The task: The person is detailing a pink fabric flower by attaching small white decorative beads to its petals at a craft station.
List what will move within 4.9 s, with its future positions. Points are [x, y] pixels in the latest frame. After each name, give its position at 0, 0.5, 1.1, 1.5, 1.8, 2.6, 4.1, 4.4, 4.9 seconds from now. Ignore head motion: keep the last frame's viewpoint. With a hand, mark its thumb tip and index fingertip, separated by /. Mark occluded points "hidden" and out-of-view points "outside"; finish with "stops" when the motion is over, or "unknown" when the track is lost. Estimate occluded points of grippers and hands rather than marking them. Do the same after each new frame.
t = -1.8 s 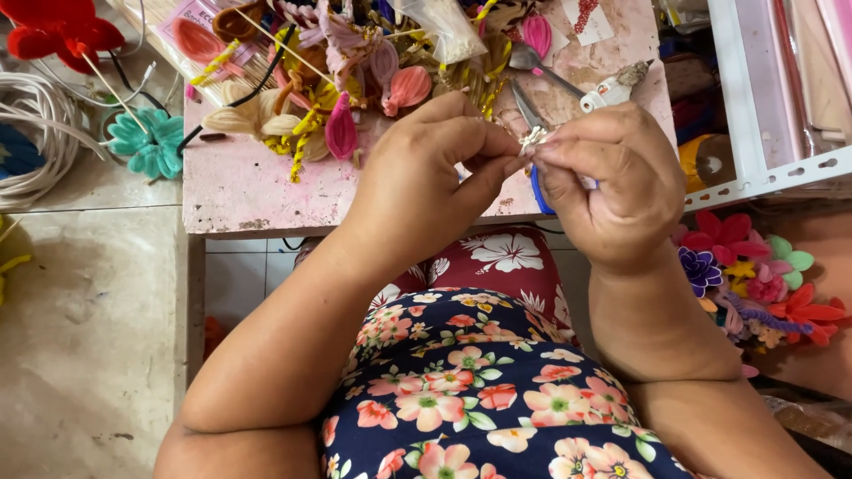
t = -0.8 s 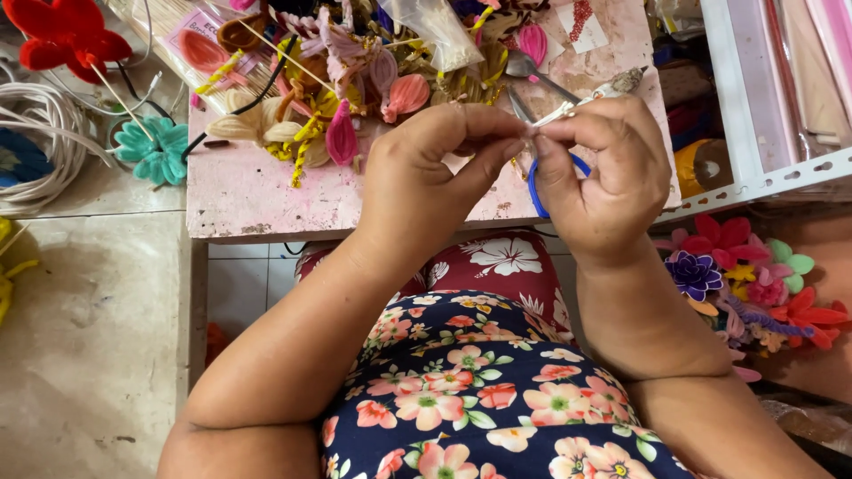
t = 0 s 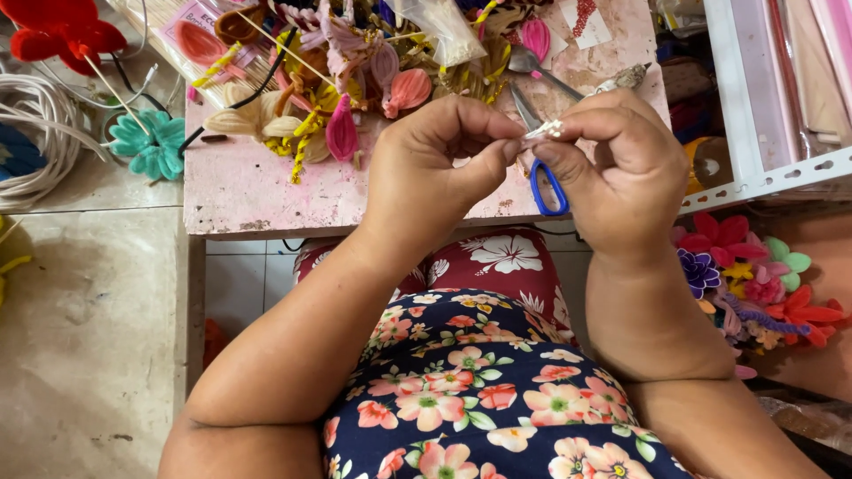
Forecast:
white bead stamen bunch: [546, 129] [551, 140] [542, 140] [543, 175] [544, 159] [523, 180] [521, 178] [546, 149] [556, 135]
left hand: [517, 146]/[513, 137] [532, 159]/[530, 141] [515, 138]/[510, 129] [522, 173]/[517, 164] [528, 153]/[517, 139] [506, 176]/[511, 171] [510, 175]/[523, 169] [521, 154]/[525, 139] [533, 145]/[539, 117]
right hand: [537, 143]/[558, 131] [546, 146]/[564, 139] [526, 147]/[557, 153] [535, 166]/[544, 153] [541, 151]/[551, 143] [520, 179]/[534, 168] [525, 179]/[545, 162] [542, 151]/[563, 137] [543, 141]/[560, 132]

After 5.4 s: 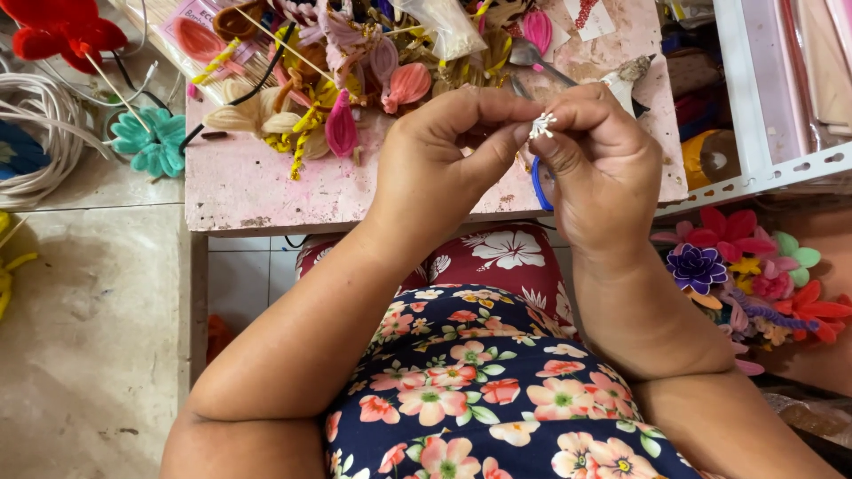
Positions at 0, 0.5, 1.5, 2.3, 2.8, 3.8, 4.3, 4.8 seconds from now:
white bead stamen bunch: [542, 126] [533, 137] [544, 114] [508, 119] [480, 184] [505, 145] stops
left hand: [524, 133]/[532, 110] [509, 144]/[524, 133] [522, 139]/[525, 121] [506, 150]/[508, 142] [453, 187]/[475, 160] [345, 140]/[357, 116] [421, 201]/[432, 186] [405, 167]/[413, 152]
right hand: [535, 135]/[547, 127] [530, 149]/[544, 135] [537, 132]/[550, 125] [505, 143]/[525, 113] [474, 180]/[468, 163] [512, 157]/[509, 125] [392, 17]/[409, 23] outside/[417, 23]

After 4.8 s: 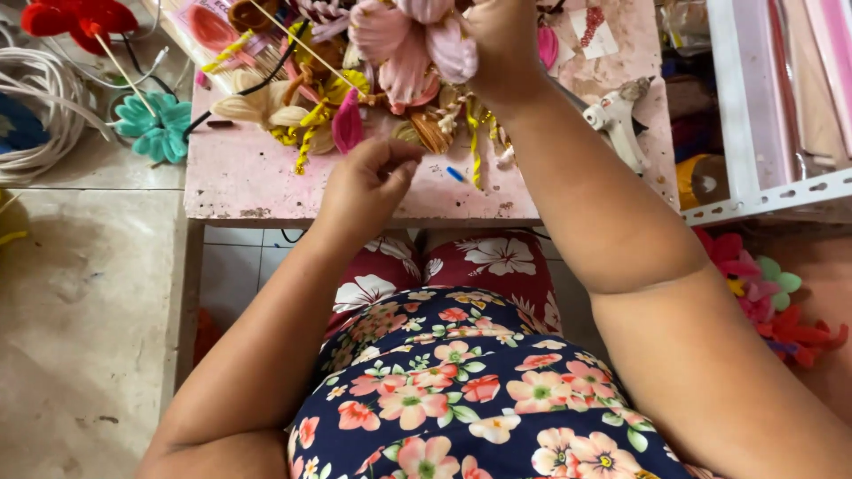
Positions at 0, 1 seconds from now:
pale pink fabric flower: [414, 37] [484, 228]
left hand: [414, 168]/[423, 154] [481, 262]/[457, 233]
right hand: [434, 1]/[437, 29] [639, 170]/[659, 142]

